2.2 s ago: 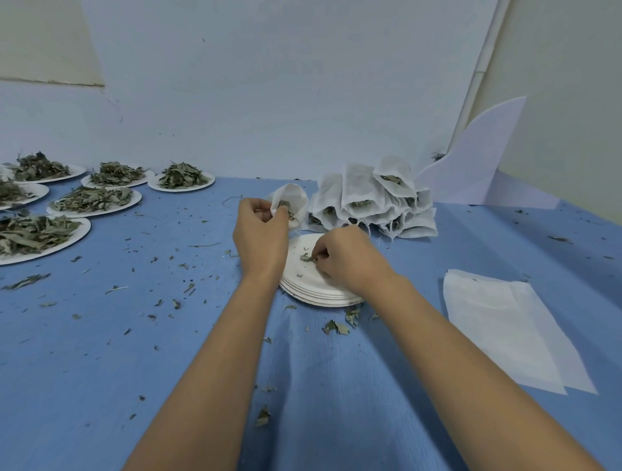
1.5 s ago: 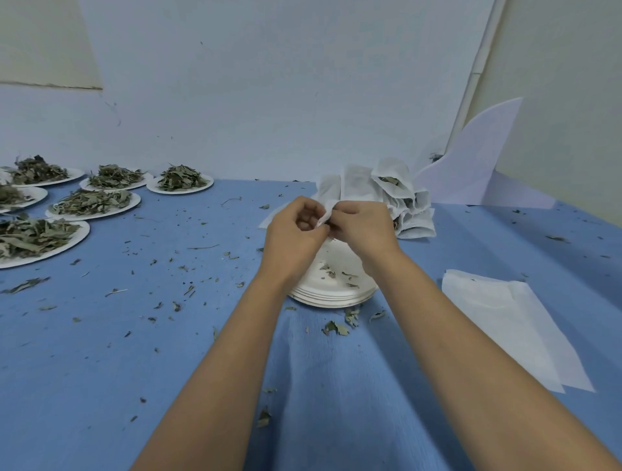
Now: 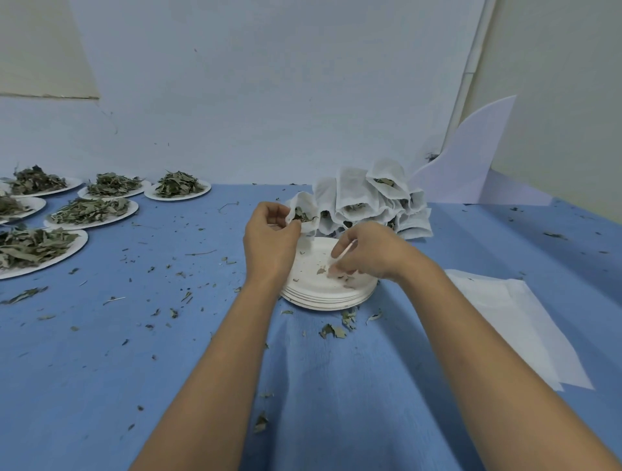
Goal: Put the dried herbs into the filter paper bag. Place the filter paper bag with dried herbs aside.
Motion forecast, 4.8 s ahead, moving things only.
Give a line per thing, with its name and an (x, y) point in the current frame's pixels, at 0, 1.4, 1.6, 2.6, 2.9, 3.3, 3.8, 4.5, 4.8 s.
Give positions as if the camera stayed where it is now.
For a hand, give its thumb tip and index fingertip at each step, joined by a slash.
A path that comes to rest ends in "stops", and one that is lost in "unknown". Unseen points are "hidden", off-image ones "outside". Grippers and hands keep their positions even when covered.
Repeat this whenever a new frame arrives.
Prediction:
white filter paper bag: (303, 213) (323, 218) (320, 218) (322, 231) (325, 179) (356, 134) (364, 166) stops
white filter paper bag: (505, 325) (505, 325) (505, 325) (505, 325) (505, 325) (505, 325) (505, 325) (482, 328) (411, 228)
left hand: (296, 220)/(290, 211) (316, 218)/(309, 213) (309, 209)/(309, 211) (299, 218)/(296, 209) (298, 174)/(315, 164) (334, 149)/(345, 132) (359, 162)/(365, 144) (444, 273)/(445, 272) (367, 198)/(371, 194)
right hand: (331, 273)/(332, 264) (342, 199)/(340, 187) (337, 211)/(326, 216) (343, 221)/(331, 202) (351, 181)/(328, 166) (377, 137)/(364, 122) (397, 156)/(388, 146) (483, 227)/(451, 237) (428, 194)/(422, 182)

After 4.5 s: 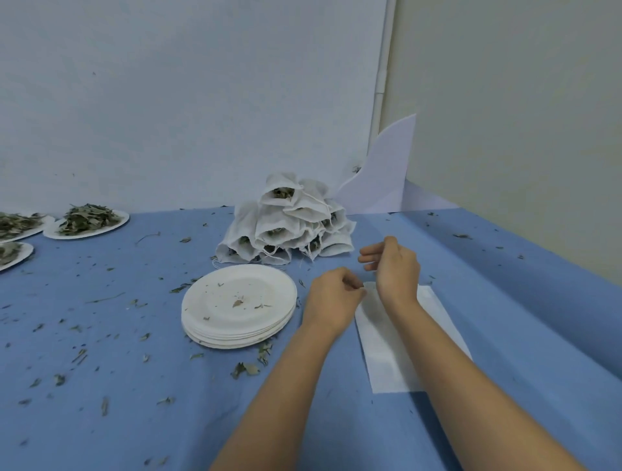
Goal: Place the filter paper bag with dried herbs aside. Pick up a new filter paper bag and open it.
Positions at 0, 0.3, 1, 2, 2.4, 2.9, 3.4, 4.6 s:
white filter paper bag: (391, 340) (301, 255) (178, 259) (176, 266) (192, 270) (186, 271) (187, 265) (168, 257)
left hand: (360, 289)/(360, 288) (273, 226)/(275, 223) (194, 250)/(197, 241) (206, 257)/(211, 265) (213, 259)/(207, 255) (193, 266)/(184, 261) (204, 256)/(200, 256) (206, 262)/(192, 254)
right hand: (389, 241)/(362, 253) (333, 216)/(327, 205) (230, 246)/(227, 238) (213, 257)/(211, 255) (249, 252)/(239, 244) (244, 252)/(244, 243) (245, 252)/(246, 253) (214, 248)/(211, 257)

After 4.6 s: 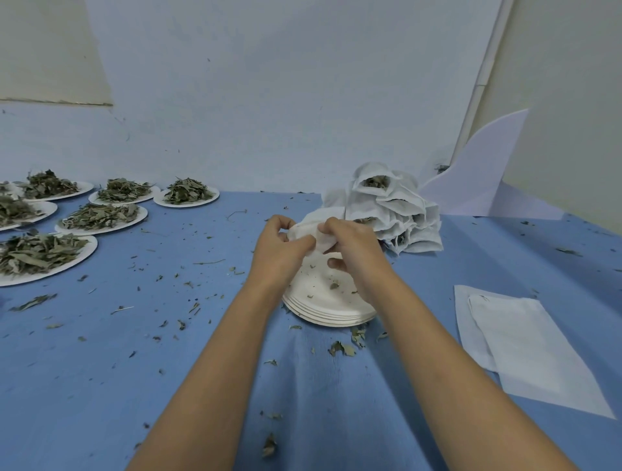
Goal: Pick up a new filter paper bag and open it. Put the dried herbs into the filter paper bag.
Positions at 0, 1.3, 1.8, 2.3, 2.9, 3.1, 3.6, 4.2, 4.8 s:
white filter paper bag: (315, 226) (306, 235) (265, 228) (172, 195) (139, 187) (127, 181) (167, 205) (163, 198) (262, 235)
white paper plate: (187, 197) (187, 197) (187, 197) (187, 197) (188, 197) (187, 208) (206, 229) (220, 224) (331, 271)
bunch of dried herbs: (187, 191) (187, 191) (187, 191) (187, 191) (185, 191) (188, 202) (205, 223) (217, 215) (333, 259)
left hand: (308, 240)/(298, 231) (280, 246)/(280, 225) (237, 224)/(243, 213) (142, 198)/(155, 195) (123, 196)/(133, 191) (119, 191)/(124, 190) (149, 214)/(155, 211) (144, 209)/(154, 211) (241, 248)/(256, 249)
right hand: (319, 228)/(315, 236) (324, 248)/(308, 227) (281, 227)/(273, 233) (222, 185)/(206, 189) (195, 215)/(198, 214) (202, 222)/(209, 226) (253, 224)/(257, 226) (254, 227)/(259, 223) (377, 271)/(387, 267)

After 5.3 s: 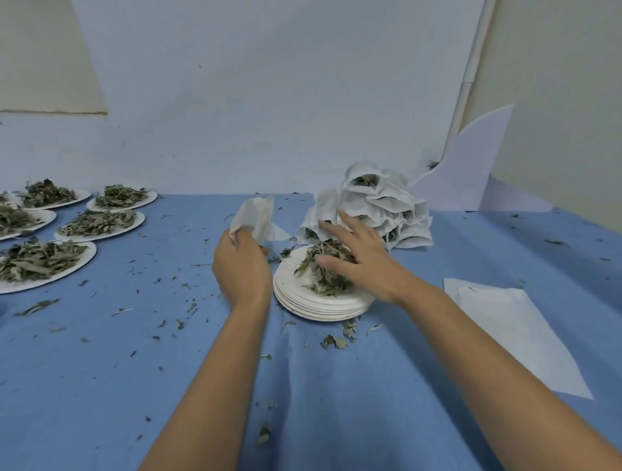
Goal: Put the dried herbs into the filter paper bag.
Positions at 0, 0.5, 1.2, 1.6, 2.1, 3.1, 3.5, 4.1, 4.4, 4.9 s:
white filter paper bag: (256, 219) (239, 221) (268, 236) (268, 233) (292, 233) (273, 224) (287, 231) (306, 238) (270, 236) (272, 230)
bunch of dried herbs: (328, 266) (328, 266) (328, 266) (322, 273) (318, 273) (323, 267) (328, 244) (329, 254) (324, 257) (322, 265)
left hand: (236, 230)/(254, 235) (222, 236)/(231, 227) (243, 239)/(243, 226) (253, 242)/(247, 223) (273, 233)/(287, 256) (268, 233)/(261, 221) (289, 236)/(291, 258) (295, 245)/(308, 237) (295, 250)/(307, 240) (309, 230)/(316, 240)
right hand: (314, 259)/(316, 220) (291, 242)/(282, 233) (333, 233)/(324, 220) (314, 278)/(307, 252) (320, 269)/(305, 261) (328, 257)/(314, 245) (330, 236)/(323, 222) (329, 248)/(325, 236) (328, 249)/(318, 240) (331, 256)/(315, 247)

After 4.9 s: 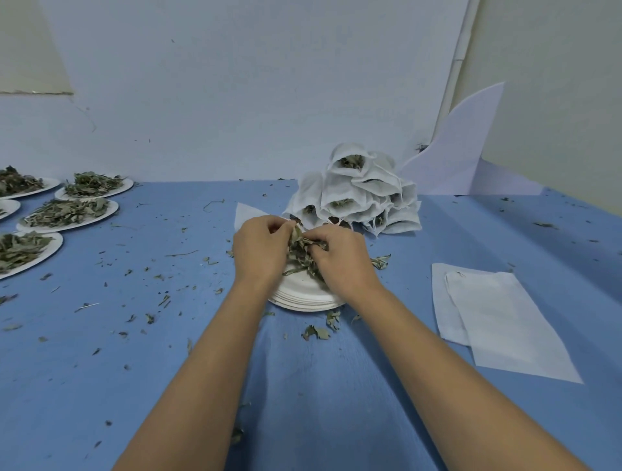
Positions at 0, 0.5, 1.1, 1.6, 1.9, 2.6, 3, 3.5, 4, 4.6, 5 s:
white filter paper bag: (250, 216) (262, 210) (263, 201) (262, 198) (263, 197) (282, 194) (296, 200) (315, 191) (305, 195) (299, 197) (298, 203)
bunch of dried herbs: (303, 252) (309, 251) (305, 251) (303, 252) (303, 254) (305, 254) (298, 255) (316, 246) (308, 249) (300, 248) (297, 249)
left hand: (290, 215)/(298, 225) (311, 228)/(306, 223) (299, 229)/(299, 213) (314, 216)/(297, 205) (306, 224)/(292, 213) (306, 229)/(292, 214) (276, 225)/(276, 214) (310, 225)/(316, 197) (305, 227)/(305, 216) (277, 228)/(283, 217) (274, 230)/(277, 222)
right hand: (314, 243)/(297, 233) (321, 241)/(303, 228) (307, 237)/(307, 215) (308, 211)/(306, 205) (314, 206)/(336, 184) (320, 215)/(312, 214) (301, 227)/(300, 233) (333, 213)/(327, 213) (321, 219)/(314, 218) (304, 228)/(301, 233) (299, 230)/(296, 235)

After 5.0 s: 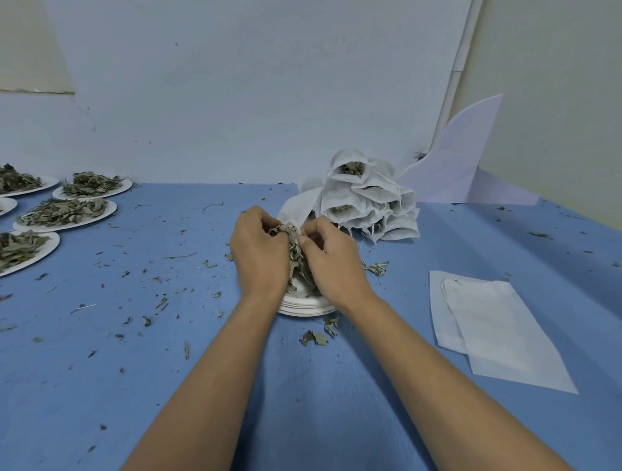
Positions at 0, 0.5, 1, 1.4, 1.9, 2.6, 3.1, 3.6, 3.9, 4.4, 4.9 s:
white filter paper bag: (298, 208) (309, 199) (302, 204) (301, 198) (302, 194) (263, 196) (290, 199) (297, 210) (301, 215) (304, 232) (302, 224)
bunch of dried herbs: (296, 253) (311, 258) (304, 260) (302, 259) (311, 256) (299, 244) (311, 242) (312, 236) (310, 244) (309, 254) (310, 245)
left hand: (274, 234)/(277, 227) (318, 212)/(303, 219) (281, 229)/(282, 230) (290, 221)/(285, 217) (312, 222)/(301, 221) (276, 205)/(264, 218) (292, 207)/(277, 195) (288, 218)/(284, 221) (294, 215)/(301, 210) (307, 224)/(317, 218) (298, 211)/(308, 206)
right hand: (299, 235)/(296, 240) (322, 218)/(316, 219) (300, 230)/(299, 234) (303, 224)/(306, 224) (323, 213)/(321, 213) (288, 231)/(308, 211) (322, 226)/(319, 215) (305, 228)/(310, 198) (312, 221)/(307, 214) (319, 228)/(307, 219) (312, 222)/(321, 206)

